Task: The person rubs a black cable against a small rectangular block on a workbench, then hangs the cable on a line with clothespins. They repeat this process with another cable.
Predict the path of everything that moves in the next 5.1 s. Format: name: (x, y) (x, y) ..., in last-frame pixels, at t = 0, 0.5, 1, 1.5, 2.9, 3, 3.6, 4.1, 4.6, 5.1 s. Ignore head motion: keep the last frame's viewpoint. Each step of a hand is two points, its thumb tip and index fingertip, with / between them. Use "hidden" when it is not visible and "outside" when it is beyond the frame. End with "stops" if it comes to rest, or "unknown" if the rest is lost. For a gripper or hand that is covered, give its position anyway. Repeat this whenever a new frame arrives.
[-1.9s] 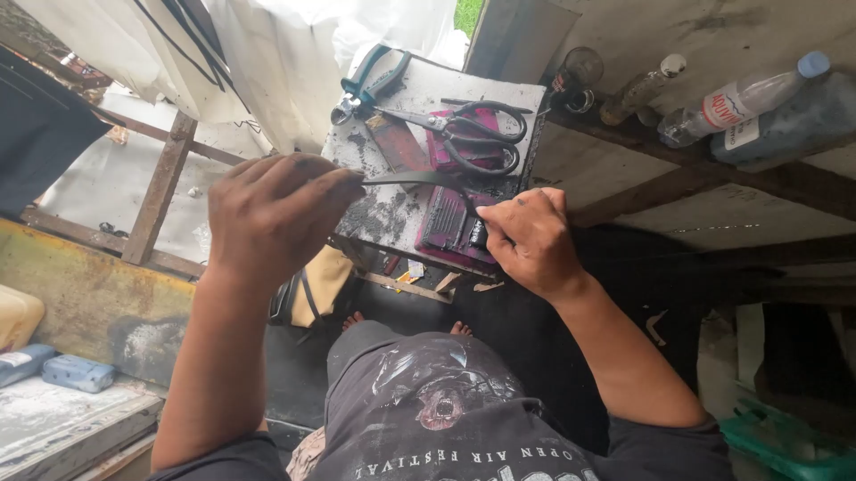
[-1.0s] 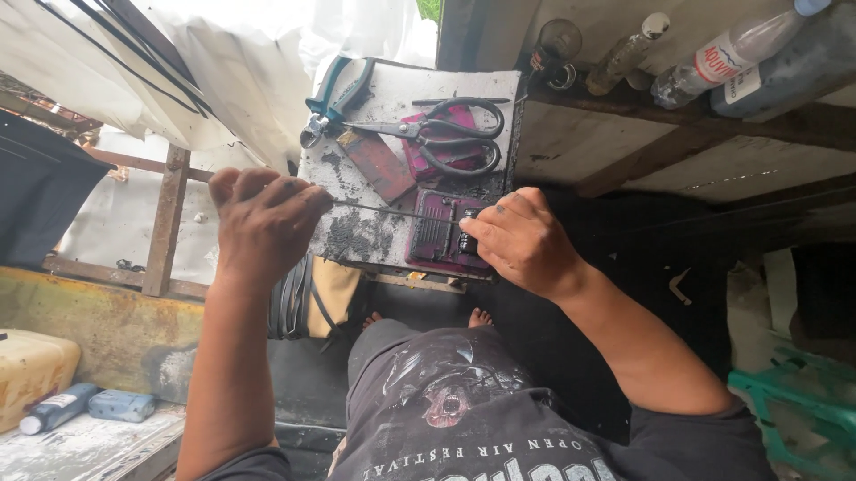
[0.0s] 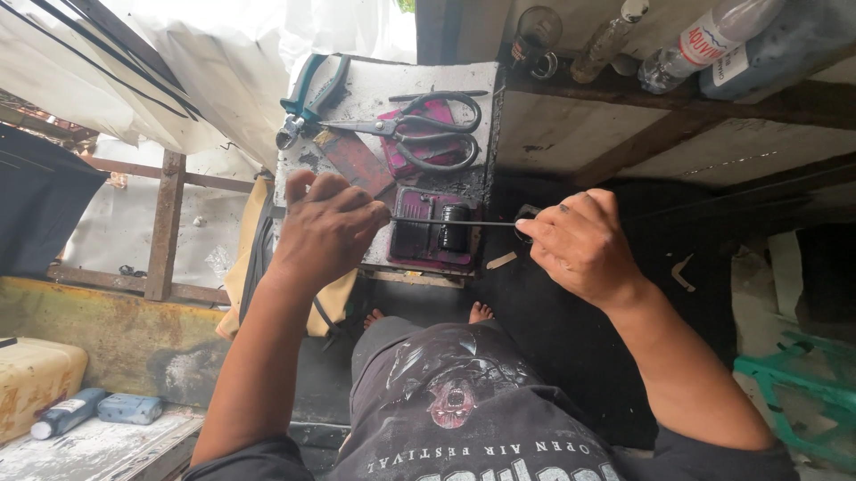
long flat black strap (cable): (455, 222) (496, 224) (516, 227) (451, 221) (499, 228) (505, 229) (486, 239) (410, 222) (434, 225) (491, 229)
left hand: (381, 212)/(380, 219) (418, 220)/(422, 223) (446, 223)/(449, 221) (421, 221)/(427, 218) (436, 227)/(442, 227) (441, 229)/(444, 229) (459, 237)/(462, 232) (344, 219)/(350, 218) (370, 215)/(374, 221) (426, 226)/(429, 226)
right hand: (537, 227)/(521, 226) (586, 231)/(565, 230) (591, 235)/(580, 226) (499, 227)/(482, 223) (572, 238)/(552, 234) (580, 236)/(560, 234) (523, 244)/(503, 237) (488, 230)/(468, 224) (514, 230)/(491, 226) (575, 238)/(551, 234)

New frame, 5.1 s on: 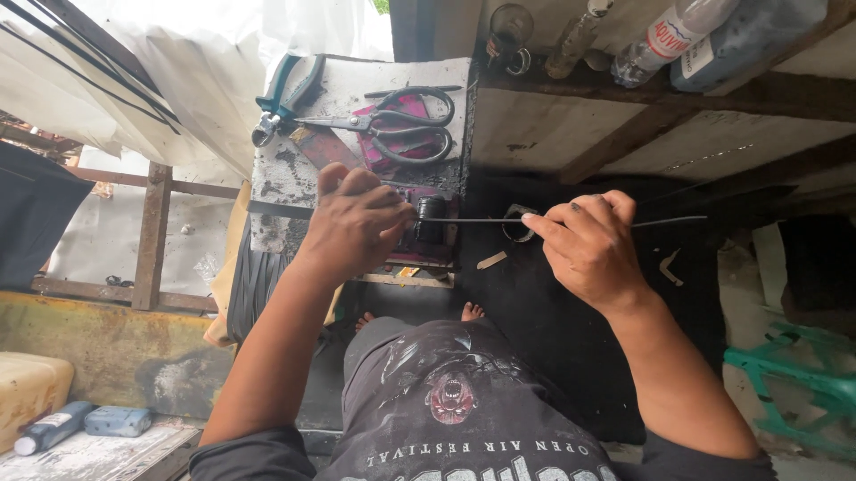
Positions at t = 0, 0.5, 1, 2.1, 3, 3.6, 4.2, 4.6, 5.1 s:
long flat black strap (cable): (471, 220) (489, 226) (417, 218) (459, 218) (484, 225) (398, 216) (426, 217) (470, 218) (500, 229)
left hand: (407, 219)/(410, 219) (433, 218)/(436, 217) (358, 219)/(362, 209) (388, 211)/(386, 219) (446, 219)/(445, 213) (334, 213)/(334, 212) (360, 212)/(360, 217) (403, 216)/(406, 220) (438, 220)/(437, 219)
right hand: (553, 226)/(529, 223) (564, 224)/(542, 221) (497, 219)/(479, 217) (544, 224)/(520, 222) (538, 223)/(518, 220) (480, 219)/(460, 216) (505, 221)/(484, 219) (552, 223)/(529, 222) (577, 225)/(557, 223)

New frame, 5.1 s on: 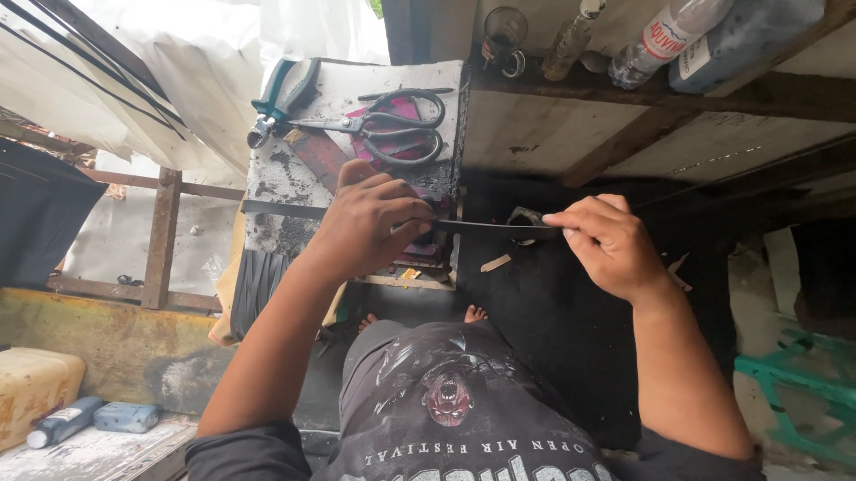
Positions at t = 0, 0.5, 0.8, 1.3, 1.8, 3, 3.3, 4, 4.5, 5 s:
long flat black strap (cable): (492, 230) (434, 220) (395, 216) (404, 217) (456, 220) (411, 213) (375, 211) (401, 214) (458, 215) (484, 222)
left hand: (431, 220)/(429, 219) (390, 224)/(392, 214) (331, 214)/(331, 211) (344, 210)/(343, 214) (388, 214)/(392, 219) (343, 216)/(347, 207) (305, 206)/(309, 206) (332, 207)/(333, 213) (382, 214)/(387, 218) (416, 215)/(416, 213)
right hand: (569, 226)/(549, 224) (498, 223)/(481, 220) (474, 219)/(452, 214) (483, 218)/(461, 215) (535, 223)/(513, 219) (500, 214)/(483, 213) (462, 216)/(441, 211) (488, 217)/(465, 216) (545, 222)/(521, 220) (565, 224)/(546, 224)

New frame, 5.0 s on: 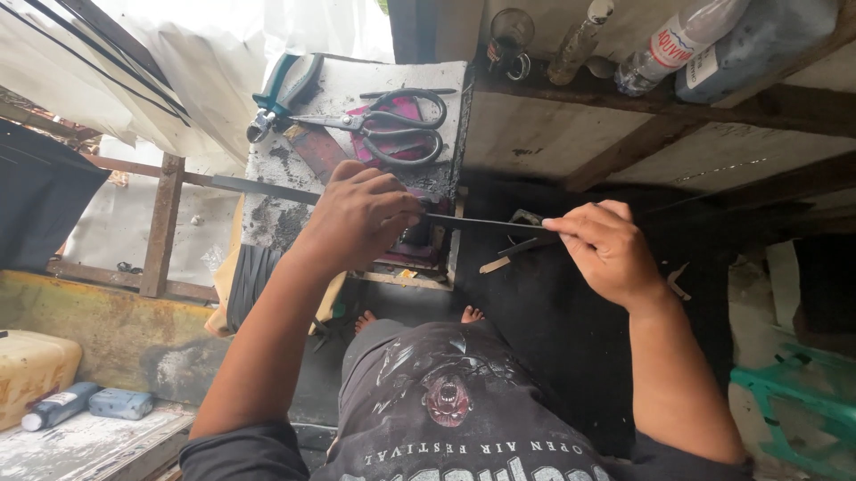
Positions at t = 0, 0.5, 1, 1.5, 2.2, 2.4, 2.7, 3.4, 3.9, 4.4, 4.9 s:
long flat black strap (cable): (484, 224) (466, 220) (388, 206) (384, 208) (455, 213) (470, 215) (478, 212) (431, 209) (360, 209) (390, 212) (446, 218)
left hand: (415, 215)/(416, 213) (428, 212)/(429, 205) (322, 198)/(324, 197) (320, 202)/(319, 207) (387, 206)/(392, 212) (398, 209)/(403, 214) (416, 210)/(415, 209) (375, 203)/(380, 196) (292, 202)/(297, 205) (321, 204)/(326, 209) (372, 209)/(374, 215)
right hand: (565, 229)/(546, 229) (507, 227)/(492, 219) (468, 216)/(448, 212) (462, 217)/(441, 211) (538, 221)/(512, 217) (553, 222)/(525, 219) (553, 221)/(535, 219) (497, 218)/(478, 212) (449, 214)/(425, 211) (476, 220)/(451, 218) (531, 229)/(506, 225)

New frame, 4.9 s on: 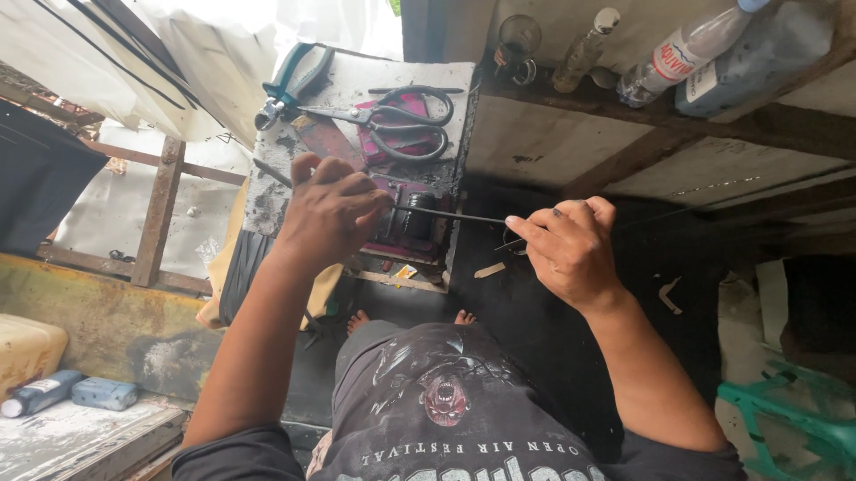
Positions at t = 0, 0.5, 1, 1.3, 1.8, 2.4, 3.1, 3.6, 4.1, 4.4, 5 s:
long flat black strap (cable): (452, 214) (478, 211) (471, 215) (439, 201) (360, 192) (361, 199) (441, 211) (484, 217) (500, 218) (510, 221) (547, 232)
left hand: (380, 201)/(382, 207) (412, 199)/(415, 201) (433, 192)/(436, 190) (383, 188)/(391, 182) (270, 182)/(280, 178) (278, 188)/(283, 191) (357, 197)/(356, 201) (393, 205)/(396, 210) (397, 205)/(399, 208) (401, 206)/(401, 208) (429, 216)/(434, 215)
right hand: (535, 229)/(511, 223) (554, 227)/(534, 224) (505, 234)/(492, 217) (499, 224)/(484, 214) (457, 209)/(436, 204) (454, 210)/(432, 206) (532, 230)/(509, 223) (574, 237)/(551, 233) (599, 241)/(578, 237) (613, 246)/(593, 241) (642, 252)/(622, 247)

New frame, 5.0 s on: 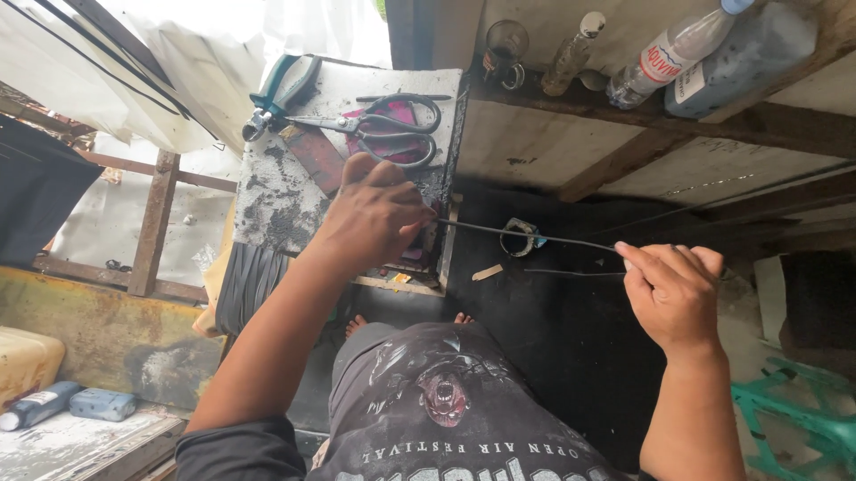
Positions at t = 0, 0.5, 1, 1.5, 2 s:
long flat black strap (cable): (542, 237) (582, 228) (546, 219) (536, 222) (568, 217)
left hand: (423, 223)/(428, 222) (424, 221)/(437, 208) (408, 206)/(408, 211) (403, 202)/(403, 214) (415, 226)/(421, 231)
right hand: (638, 255)/(618, 250) (665, 259)/(655, 253) (627, 244)/(612, 242) (613, 239)/(598, 236) (643, 260)/(635, 251)

